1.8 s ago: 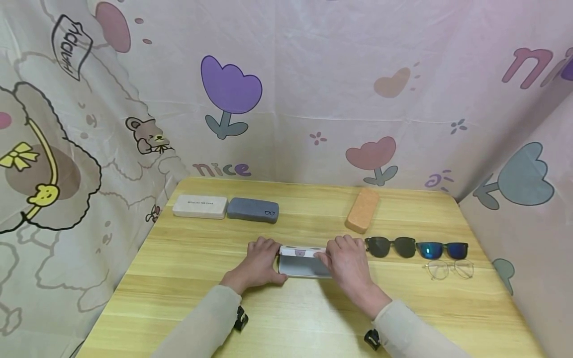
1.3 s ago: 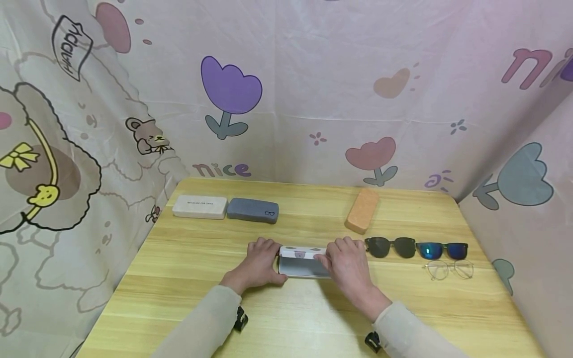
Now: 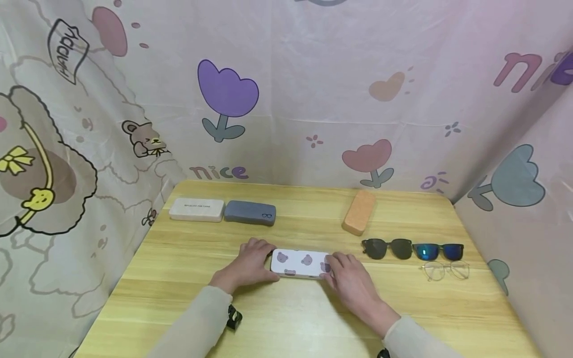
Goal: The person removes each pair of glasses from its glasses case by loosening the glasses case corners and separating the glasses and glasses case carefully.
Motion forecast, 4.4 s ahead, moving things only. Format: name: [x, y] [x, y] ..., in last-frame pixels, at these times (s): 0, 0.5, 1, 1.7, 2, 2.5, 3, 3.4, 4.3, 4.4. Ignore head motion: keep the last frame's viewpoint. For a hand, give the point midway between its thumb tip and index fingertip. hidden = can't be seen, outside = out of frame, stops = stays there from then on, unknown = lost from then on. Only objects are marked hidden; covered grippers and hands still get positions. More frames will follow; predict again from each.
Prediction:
white glasses case with bear pattern: [302, 264] [298, 261] [285, 256] [222, 243] [195, 240] [187, 235] stops
orange glasses case: [360, 212] [360, 212] [360, 212] [360, 212] [360, 212] [360, 212] [360, 212] [360, 211] [329, 227] [324, 230]
left hand: [272, 267] [282, 266] [297, 277] [233, 255] [207, 249] [194, 243] stops
right hand: [319, 270] [313, 272] [308, 270] [319, 268] [319, 268] [322, 267] [351, 225] [347, 222] [315, 244] [311, 248]

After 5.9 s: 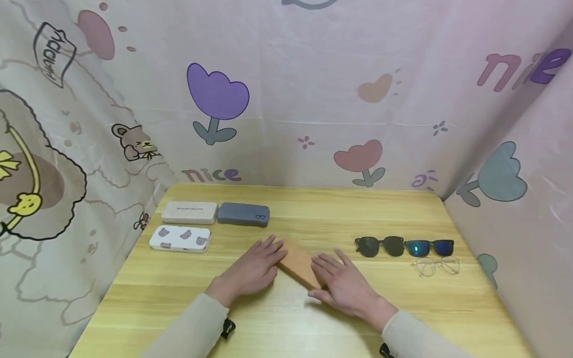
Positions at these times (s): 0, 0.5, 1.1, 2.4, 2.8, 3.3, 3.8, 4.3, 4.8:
left hand: [276, 261] [277, 282] [273, 276] stops

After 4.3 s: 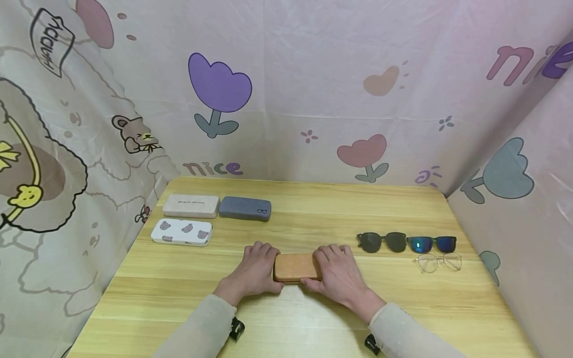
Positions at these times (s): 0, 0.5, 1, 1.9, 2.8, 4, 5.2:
orange glasses case: [303, 267] [302, 268] [303, 267] [304, 264] [304, 262] [302, 260] [290, 255]
blue mirrored sunglasses: hidden hidden hidden [305, 269] [303, 266] [303, 266] [351, 257]
left hand: [274, 274] [274, 274] [274, 273] [273, 271] [272, 269] [272, 270] [260, 263]
right hand: [304, 271] [304, 271] [304, 269] [306, 250] [318, 263] [305, 270] [354, 263]

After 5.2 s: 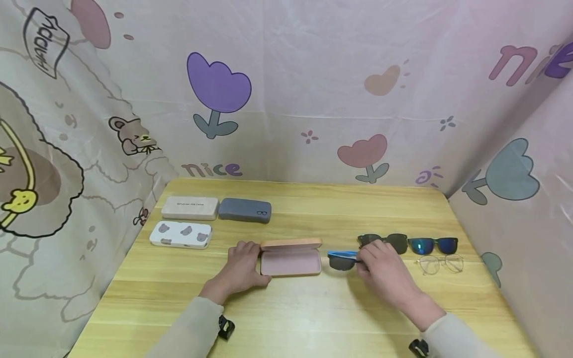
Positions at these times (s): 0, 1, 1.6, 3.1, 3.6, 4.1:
blue mirrored sunglasses: [353, 261] [389, 266] [393, 269] stops
right hand: [355, 266] [388, 263] [346, 251] [303, 258] [303, 259] [303, 263]

